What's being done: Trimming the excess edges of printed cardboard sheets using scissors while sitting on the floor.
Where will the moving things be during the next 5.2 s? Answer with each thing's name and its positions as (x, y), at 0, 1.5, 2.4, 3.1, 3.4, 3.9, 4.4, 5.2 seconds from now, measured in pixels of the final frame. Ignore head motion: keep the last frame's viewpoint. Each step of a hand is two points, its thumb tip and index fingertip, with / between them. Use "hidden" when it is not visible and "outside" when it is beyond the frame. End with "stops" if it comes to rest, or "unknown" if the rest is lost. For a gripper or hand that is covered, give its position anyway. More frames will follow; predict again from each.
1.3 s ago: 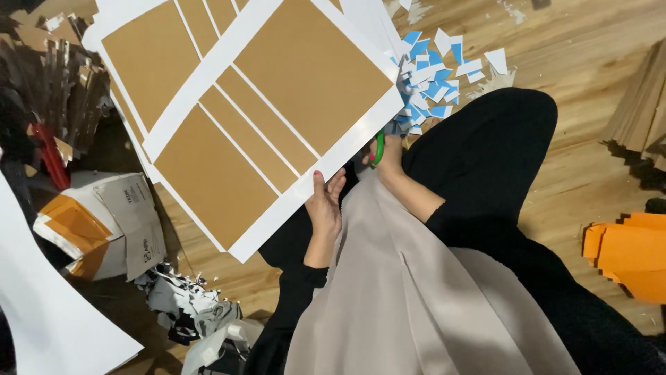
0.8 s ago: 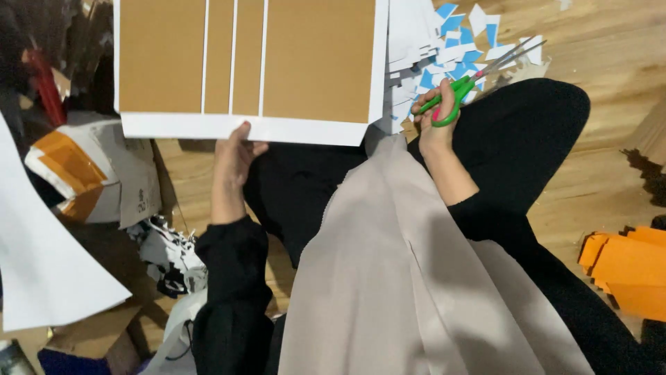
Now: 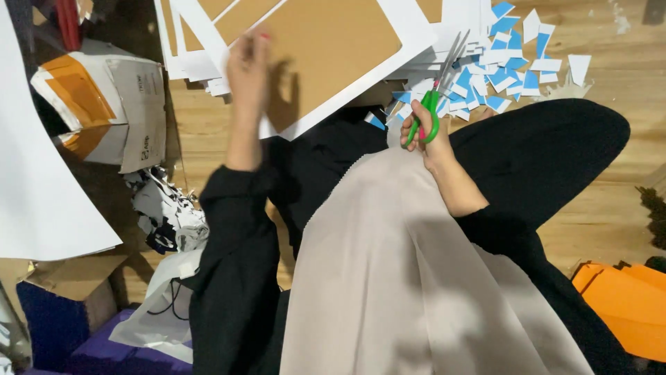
green-handled scissors: (434, 96) (404, 99) (410, 97) (411, 106) (411, 103) (412, 97) (413, 92) (411, 88)
brown-and-white printed cardboard sheet: (286, 26) (272, 27) (273, 24) (276, 21) (278, 24) (279, 24) stops
left hand: (266, 45)/(257, 42) (374, 66)/(379, 63) (377, 68)/(386, 71) (382, 66)/(386, 65) (383, 66)/(383, 64) (385, 68)/(385, 64) (383, 68)/(394, 71) (365, 81)/(379, 84)
right hand: (415, 103)/(407, 124) (390, 112)/(394, 137) (392, 110)/(397, 136) (393, 121)/(398, 146) (394, 117)/(399, 143) (394, 113)/(399, 140) (396, 107)/(402, 135) (395, 103)/(400, 131)

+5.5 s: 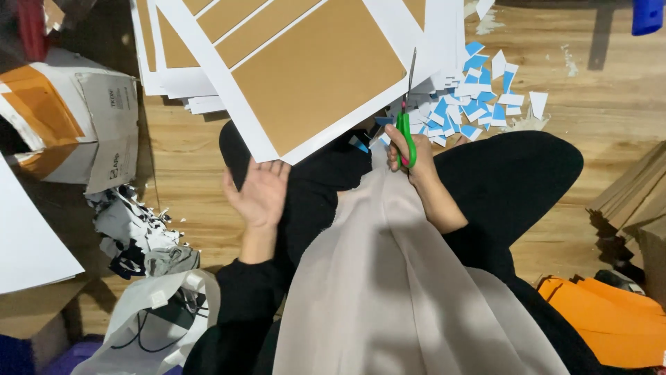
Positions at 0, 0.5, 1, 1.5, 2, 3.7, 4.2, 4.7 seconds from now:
green-handled scissors: (405, 110) (410, 112) (416, 115) (416, 123) (405, 141) (471, 67) (500, 61) (468, 79)
brown-and-white printed cardboard sheet: (268, 31) (256, 11) (258, 28) (260, 64) (265, 76) outside hidden hidden
left hand: (226, 163)/(256, 148) (264, 118)/(243, 105) (276, 143)/(253, 130) (297, 171)/(276, 161) (305, 182)/(287, 174) unknown
right hand: (387, 124)/(394, 152) (394, 127)/(400, 154) (395, 127)/(398, 154) (398, 130)/(401, 151) (395, 134)/(393, 143) (445, 86)/(446, 103) (470, 75)/(464, 89) (445, 90)/(445, 107)

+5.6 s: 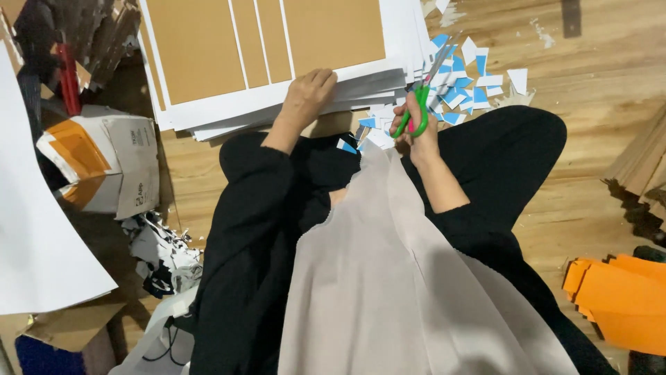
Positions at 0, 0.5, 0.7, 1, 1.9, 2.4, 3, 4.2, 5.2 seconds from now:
green-handled scissors: (425, 89) (407, 78) (421, 76) (432, 69) (393, 113) (395, 108) (393, 110) (395, 97) (398, 94)
brown-and-white printed cardboard sheet: (262, 29) (265, 38) (267, 39) (266, 35) (273, 25) (264, 26) (261, 24) (259, 21) (265, 16)
left hand: (329, 84)/(331, 75) (340, 127)/(343, 123) (348, 117)/(351, 113) (347, 86)/(350, 84) (357, 75)/(359, 77) (359, 74)/(362, 76) (360, 76)/(360, 77) (361, 77)/(364, 80) (322, 90)/(325, 88)
right hand: (412, 95)/(398, 110) (390, 94)/(397, 96) (391, 92)/(398, 94) (406, 89)/(409, 99) (376, 127)/(379, 146) (378, 125)/(382, 144) (379, 125)/(383, 146) (380, 111)/(382, 136) (379, 103)/(377, 127)

